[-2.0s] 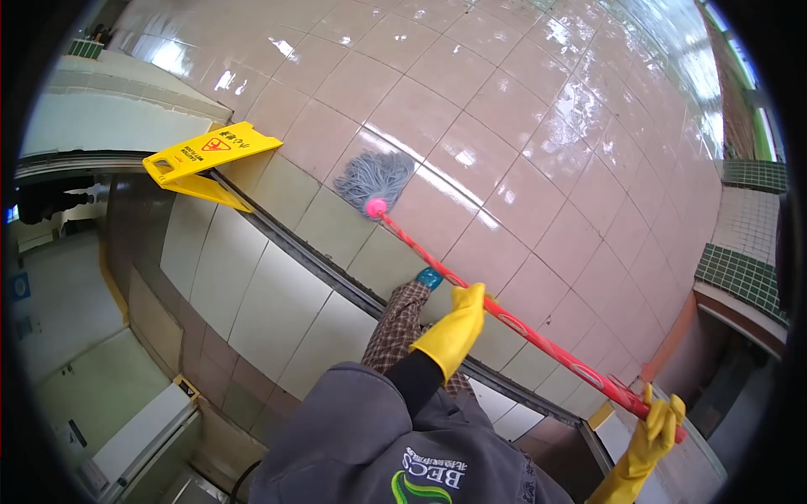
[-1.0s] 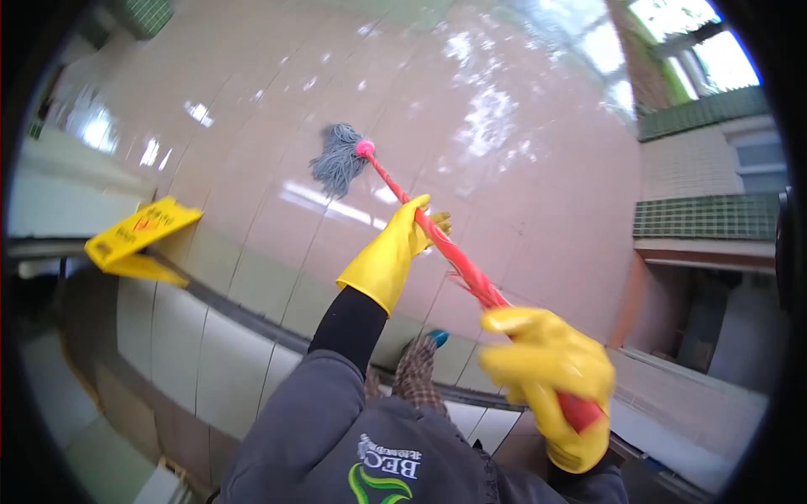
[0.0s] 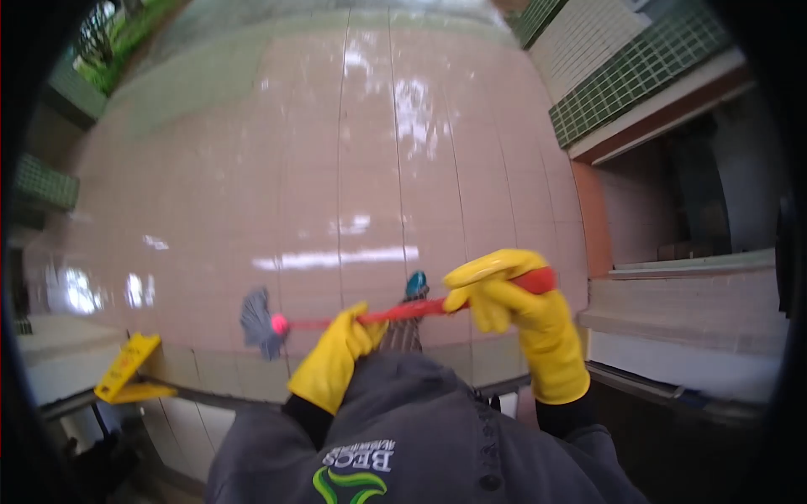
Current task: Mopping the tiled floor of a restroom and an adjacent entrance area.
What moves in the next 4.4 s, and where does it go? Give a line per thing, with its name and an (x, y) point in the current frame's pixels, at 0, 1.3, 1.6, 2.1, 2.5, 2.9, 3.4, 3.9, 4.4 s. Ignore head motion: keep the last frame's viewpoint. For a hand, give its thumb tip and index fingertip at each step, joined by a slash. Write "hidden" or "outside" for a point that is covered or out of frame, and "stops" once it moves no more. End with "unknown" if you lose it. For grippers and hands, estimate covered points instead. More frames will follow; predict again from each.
red-handled gray string mop: (368, 319) (540, 232) (540, 237) (580, 140) (629, 94) (629, 108) (629, 116) (634, 111) (578, 121)
left hand: (362, 301)/(377, 309) (491, 243)/(498, 243) (498, 237)/(510, 235) (553, 136)/(565, 145) (533, 155)/(534, 162) (515, 243)/(511, 247) (522, 215)/(522, 218) (527, 153)/(527, 156) (510, 152)/(529, 155)
right hand: (486, 282)/(460, 277) (633, 176)/(622, 181) (633, 176)/(627, 181) (656, 82)/(649, 81) (638, 68)/(633, 66) (640, 69)/(638, 69) (641, 72)/(638, 72) (661, 74)/(647, 64) (645, 64)/(637, 60)

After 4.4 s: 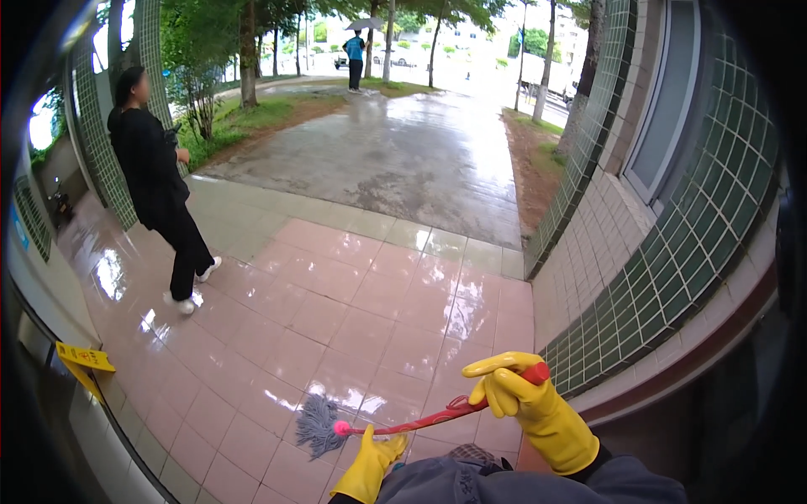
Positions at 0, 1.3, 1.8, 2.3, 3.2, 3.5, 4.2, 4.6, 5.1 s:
red-handled gray string mop: (406, 427) (520, 245) (519, 272) (401, 226) (491, 220) (499, 185) (420, 182) (377, 195) (413, 211)
left hand: (367, 424)/(399, 431) (530, 267)/(529, 278) (528, 293)/(525, 295) (410, 253)/(401, 258) (477, 242)/(479, 246) (509, 218)/(512, 219) (402, 208)/(403, 210) (370, 217)/(377, 222) (427, 251)/(431, 264)
right hand: (501, 369)/(475, 366) (555, 230)/(551, 231) (622, 228)/(625, 225) (460, 216)/(455, 216) (543, 148)/(539, 150) (520, 127)/(526, 137) (462, 146)/(459, 149) (395, 156)/(391, 157) (444, 142)/(443, 146)

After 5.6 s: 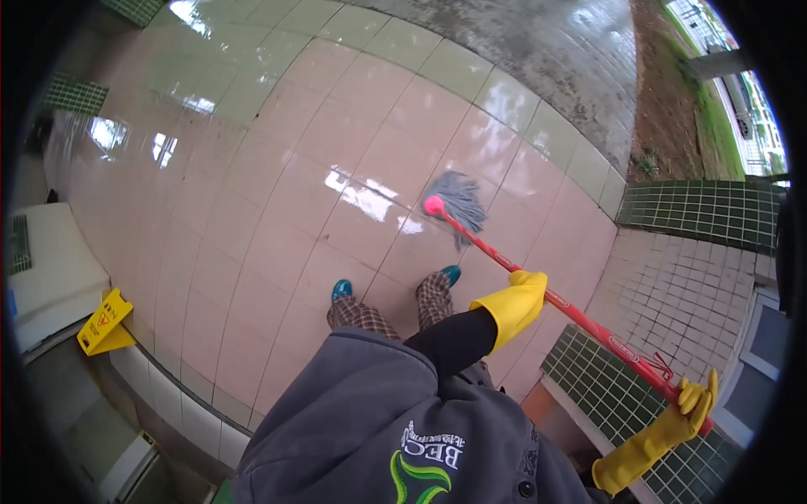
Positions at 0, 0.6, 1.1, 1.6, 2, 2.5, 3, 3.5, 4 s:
red-handled gray string mop: (522, 275) (198, 262) (291, 344) (374, 414) (211, 342) (124, 314) (220, 434) (236, 431) (108, 337)
left hand: (544, 279)/(535, 279) (219, 242)/(224, 249) (329, 317)/(337, 322) (404, 415)/(398, 406) (234, 330)/(237, 333) (144, 294)/(150, 296) (262, 435)/(267, 434) (247, 444)/(247, 432) (127, 320)/(129, 318)
right hand: (709, 390)/(713, 366) (219, 301)/(208, 293) (403, 502)/(403, 500) outside (288, 459)/(288, 457) (126, 362)/(120, 355) outside outside (111, 379)/(109, 372)

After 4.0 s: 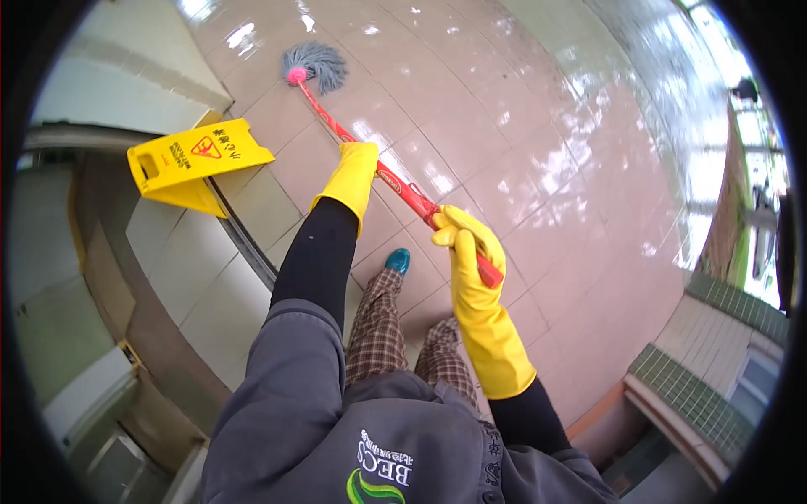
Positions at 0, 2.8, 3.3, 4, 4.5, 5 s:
red-handled gray string mop: (357, 147) outside outside outside outside outside
left hand: (374, 149)/(359, 150) outside outside (180, 503)/(180, 497) (212, 496)/(216, 496) outside
right hand: (468, 242)/(460, 223) (95, 448)/(96, 446) (102, 466)/(103, 464) outside outside outside

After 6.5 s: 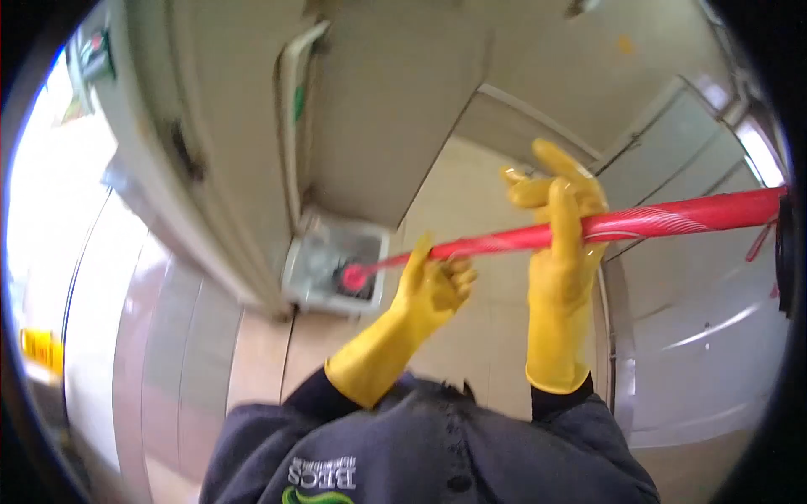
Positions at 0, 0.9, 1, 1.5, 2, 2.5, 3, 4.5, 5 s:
red-handled gray string mop: (473, 246) (423, 258) (425, 243) (419, 245) (421, 254) (437, 200) (437, 175) (454, 309) (394, 289)
left hand: (424, 241)/(453, 257) (440, 236)/(455, 247) (444, 228)/(468, 240) (432, 234)/(445, 244) (431, 236)/(458, 253) (350, 294)/(371, 303) (320, 221)/(299, 222) (361, 273)/(371, 274) (353, 283)/(372, 273)
right hand: (564, 178)/(547, 151) (509, 206)/(464, 205) (563, 171)/(506, 159) (553, 182)/(498, 175) (514, 190)/(472, 194) (523, 156)/(484, 168) (502, 134)/(481, 135) (605, 282)/(620, 274) (387, 303)/(378, 316)

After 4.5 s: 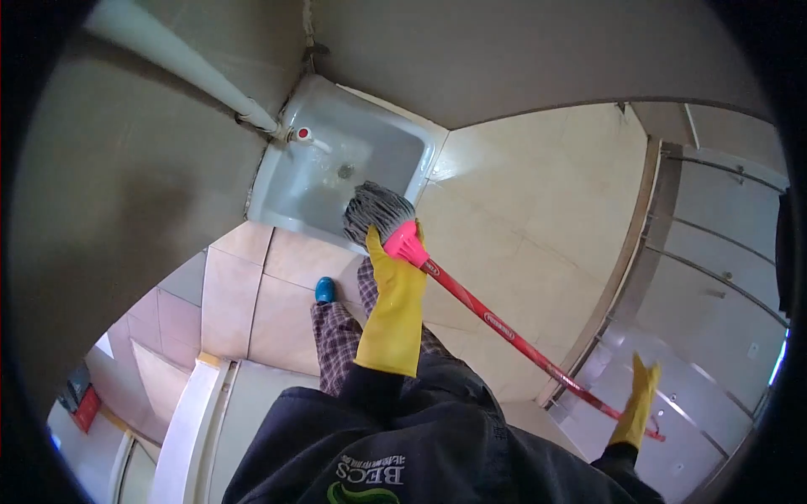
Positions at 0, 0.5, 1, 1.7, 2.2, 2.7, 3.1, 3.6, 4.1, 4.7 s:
red-handled gray string mop: (479, 310) (408, 314) (439, 269) (407, 290) (416, 272) (426, 261) (416, 262) (433, 264) (452, 275) (438, 304)
left hand: (368, 229)/(384, 220) (348, 271)/(383, 253) (398, 223)/(409, 213) (354, 261)/(397, 243) (341, 254)/(390, 225) (390, 225)/(405, 219) (365, 225)/(389, 220) (331, 238)/(367, 224) (316, 233)/(348, 219) (384, 242)/(402, 237)
right hand: (635, 355)/(651, 354) (396, 264)/(379, 265) (353, 181)/(357, 172) (383, 136)/(352, 148) (369, 181)/(353, 162) (336, 187)/(341, 181) (315, 186)/(322, 177) (383, 139)/(393, 117) (513, 287)/(516, 273) (480, 350)/(488, 348)

